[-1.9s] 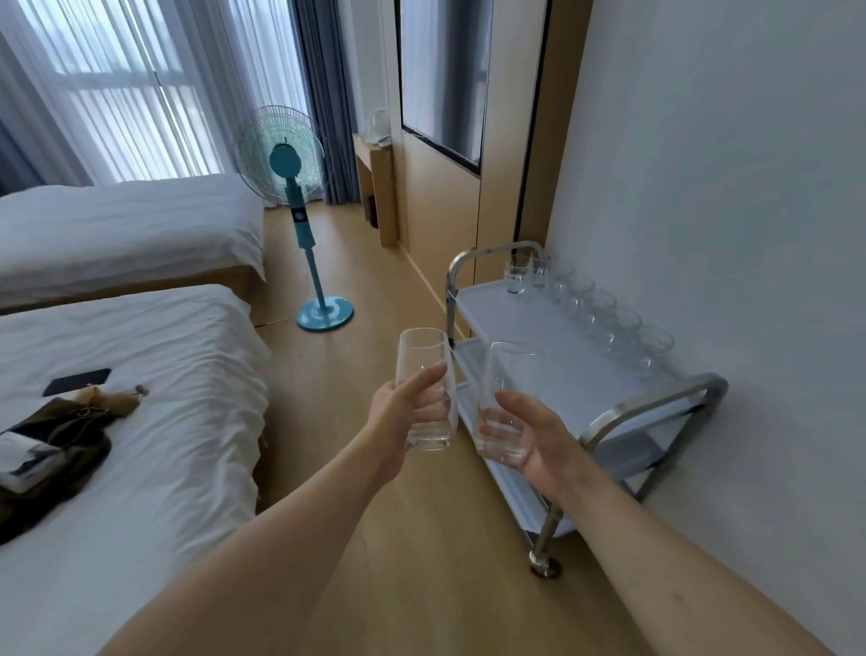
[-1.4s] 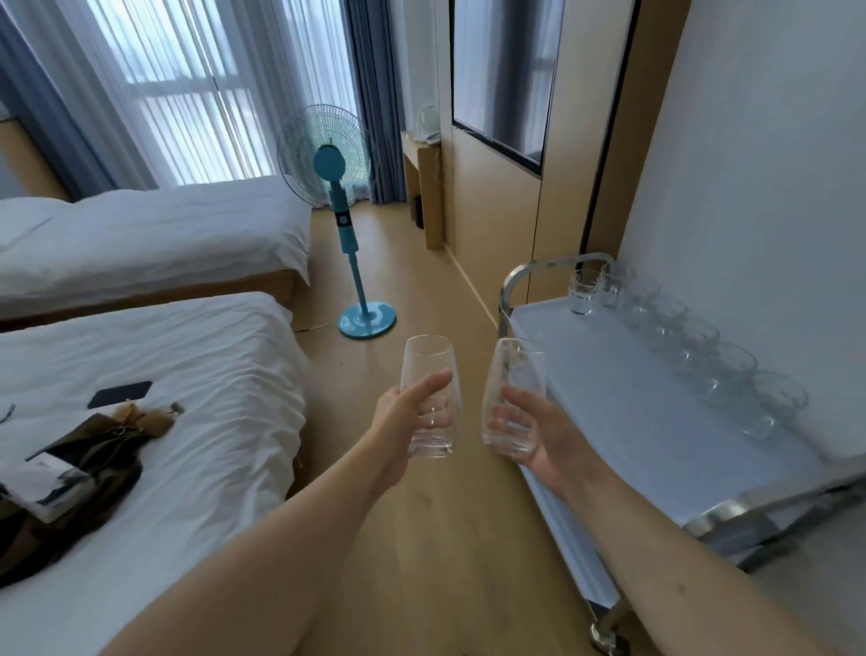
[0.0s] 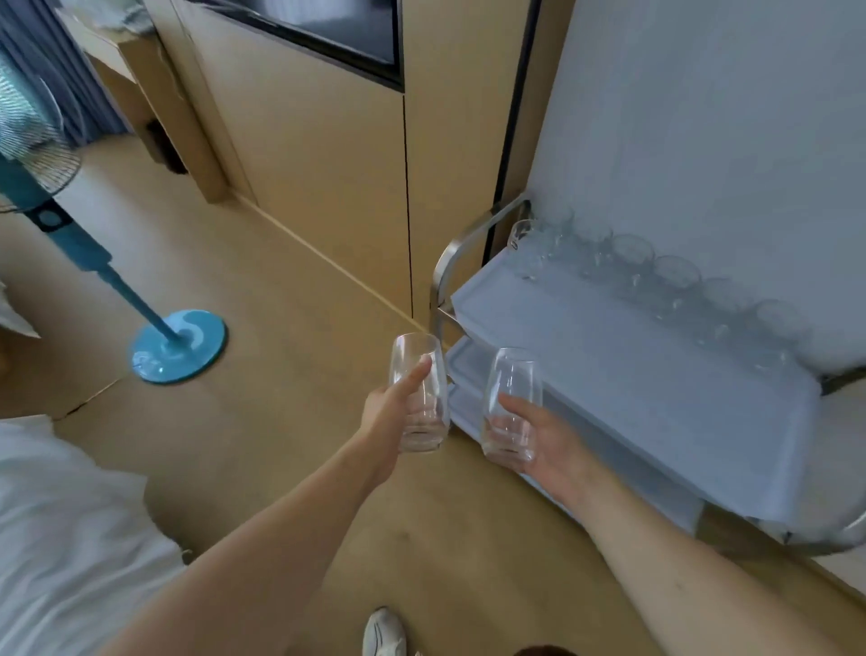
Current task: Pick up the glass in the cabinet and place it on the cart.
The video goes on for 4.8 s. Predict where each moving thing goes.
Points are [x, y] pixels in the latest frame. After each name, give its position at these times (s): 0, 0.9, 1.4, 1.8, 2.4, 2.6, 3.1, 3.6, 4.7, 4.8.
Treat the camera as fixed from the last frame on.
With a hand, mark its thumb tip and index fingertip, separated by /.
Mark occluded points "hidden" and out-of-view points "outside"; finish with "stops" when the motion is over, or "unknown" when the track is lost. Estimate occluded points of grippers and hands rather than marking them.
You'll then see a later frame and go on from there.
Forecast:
tall clear glass: [419, 392] [462, 434] [495, 408] [523, 402] [578, 404] [585, 401] [584, 401] [586, 400] [656, 409] [662, 404]
tall clear glass: [511, 407] [515, 446] [534, 424] [570, 431] [622, 431] [627, 423] [644, 382] [650, 369] [640, 376] [640, 376]
left hand: [437, 361]/[432, 393] [478, 422]/[465, 440] [507, 404]/[500, 404] [535, 402]/[526, 394] [588, 417]/[575, 392] [592, 419]/[581, 388] [590, 420]/[580, 386] [591, 420]/[581, 387] [599, 443]/[602, 416] [598, 444]/[601, 419]
right hand: [493, 401]/[485, 409] [503, 437]/[504, 446] [524, 419]/[530, 417] [558, 431]/[568, 424] [601, 431]/[636, 429] [607, 425]/[641, 421] [623, 384]/[660, 377] [625, 372]/[669, 365] [645, 399]/[682, 397] [651, 393]/[689, 392]

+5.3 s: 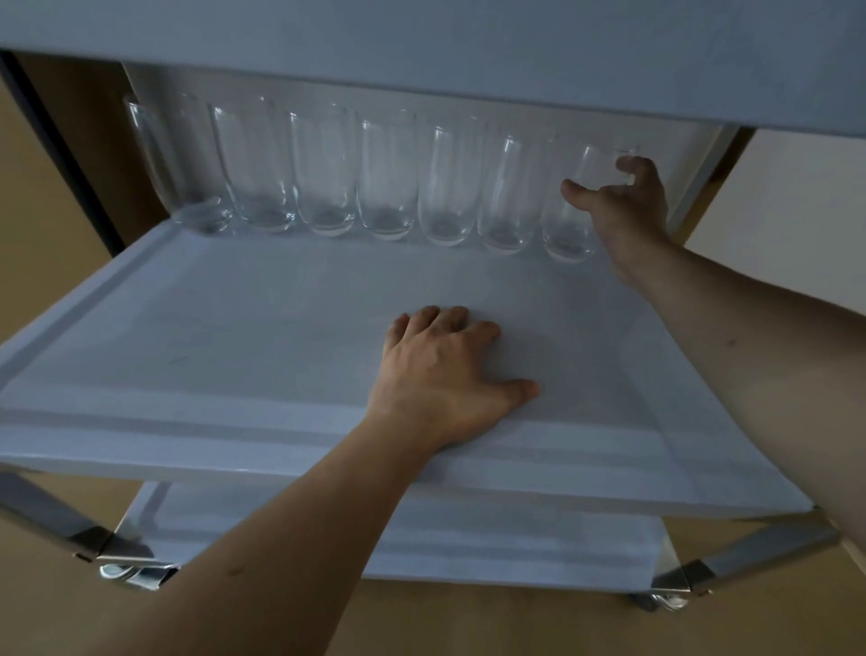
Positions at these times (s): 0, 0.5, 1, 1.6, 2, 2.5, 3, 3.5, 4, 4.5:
left hand: [536, 382]/[498, 328] [539, 381]/[501, 326] [521, 367]/[475, 331] unknown
right hand: [559, 177]/[611, 162] [562, 214]/[627, 191] [616, 373]/[668, 324] unknown

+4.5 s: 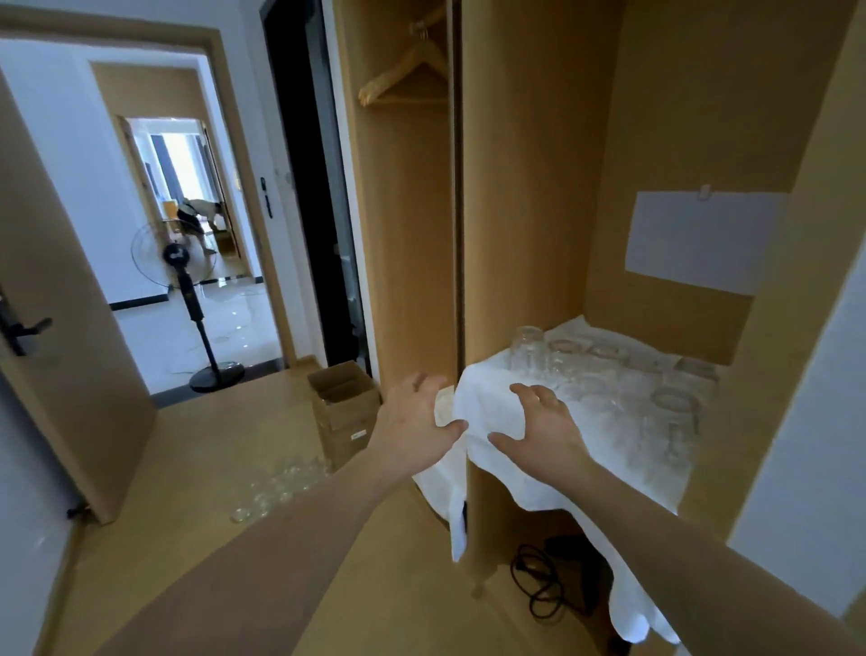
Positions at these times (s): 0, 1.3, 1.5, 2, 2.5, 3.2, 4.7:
dimpled glass mug with handle: [528, 352] [528, 352] [528, 352] [528, 352] [528, 352] hidden [599, 250]
tall clear glass: hidden hidden hidden hidden [678, 359] [606, 305] [653, 252]
left hand: [466, 416]/[444, 374] [599, 329]/[599, 301] [608, 327]/[613, 301] [635, 340]/[642, 318] [624, 335]/[629, 317] [556, 334]/[540, 336] [588, 240]/[592, 243]
right hand: [488, 429]/[513, 383] [612, 341]/[653, 324] [622, 337]/[667, 324] [664, 346]/[707, 344] [650, 355]/[685, 354] [596, 293]/[627, 295] [657, 251]/[654, 259]

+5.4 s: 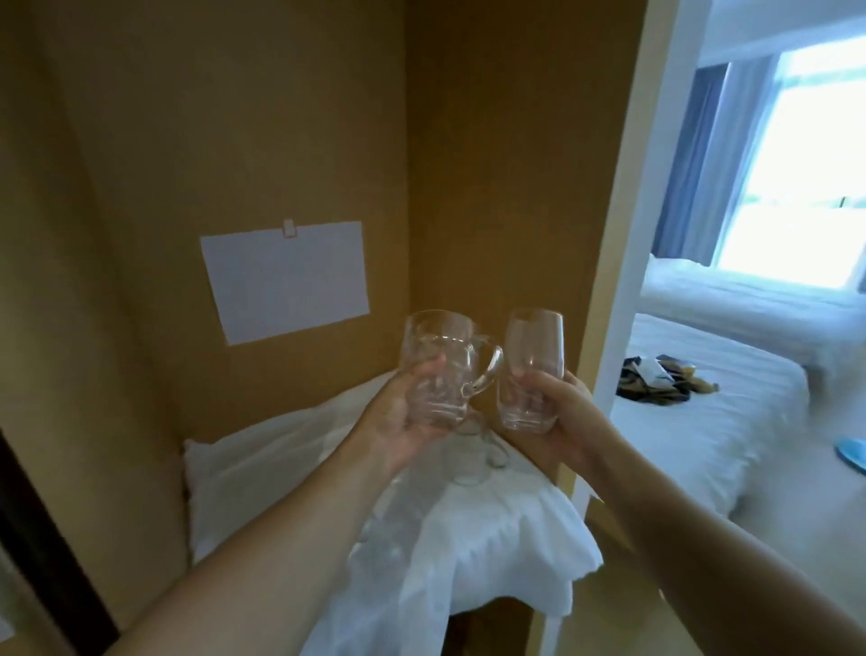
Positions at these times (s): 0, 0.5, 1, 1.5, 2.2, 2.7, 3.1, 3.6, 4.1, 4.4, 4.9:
dimpled glass mug with handle: [440, 367] [731, 368] outside outside outside outside outside outside outside outside outside
tall clear glass: [530, 371] [811, 383] outside outside outside outside outside outside outside outside outside
left hand: [457, 367]/[460, 361] [756, 365]/[721, 361] outside outside outside outside outside outside outside outside outside
right hand: [512, 382]/[510, 364] [786, 387]/[769, 370] outside outside outside outside outside outside outside outside outside

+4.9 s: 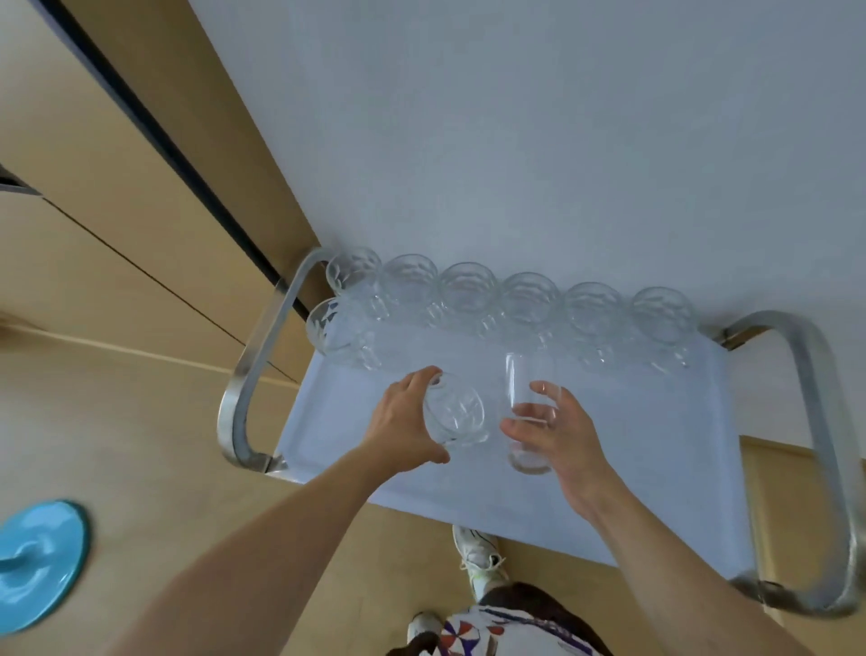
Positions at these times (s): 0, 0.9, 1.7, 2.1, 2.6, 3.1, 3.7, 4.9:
dimpled glass mug with handle: [453, 408] [420, 356] [407, 344] [413, 334] stops
tall clear glass: [530, 411] [508, 348] [478, 358] [432, 421] [379, 538] [418, 630] [459, 561] [595, 482]
left hand: [451, 459]/[437, 370] [404, 381]/[423, 316] [392, 366]/[404, 302] [380, 387]/[379, 328] [332, 495]/[335, 446] [348, 604]/[349, 553] [427, 533]/[422, 497] [548, 472]/[547, 446]
right hand: [500, 427]/[525, 386] [483, 362]/[501, 330] [451, 372]/[477, 338] [394, 433]/[440, 392] [335, 555]/[395, 504] outside/[428, 593] [431, 576]/[466, 535] [561, 486]/[606, 472]

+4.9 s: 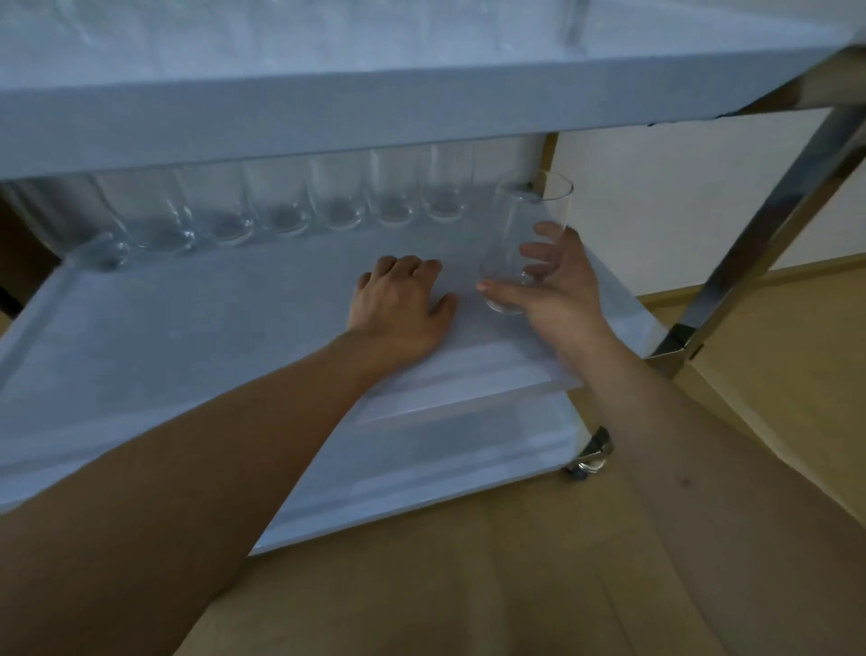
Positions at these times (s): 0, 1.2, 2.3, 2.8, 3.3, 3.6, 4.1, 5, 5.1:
tall clear glass: [524, 243] [503, 164] hidden hidden hidden hidden hidden hidden hidden
left hand: [451, 294]/[433, 267] [478, 294]/[454, 279] [474, 288]/[456, 272] [575, 324]/[528, 264] unknown
right hand: [476, 281]/[532, 227] [472, 183]/[512, 158] [516, 299]/[548, 263] [646, 348]/[685, 282] unknown

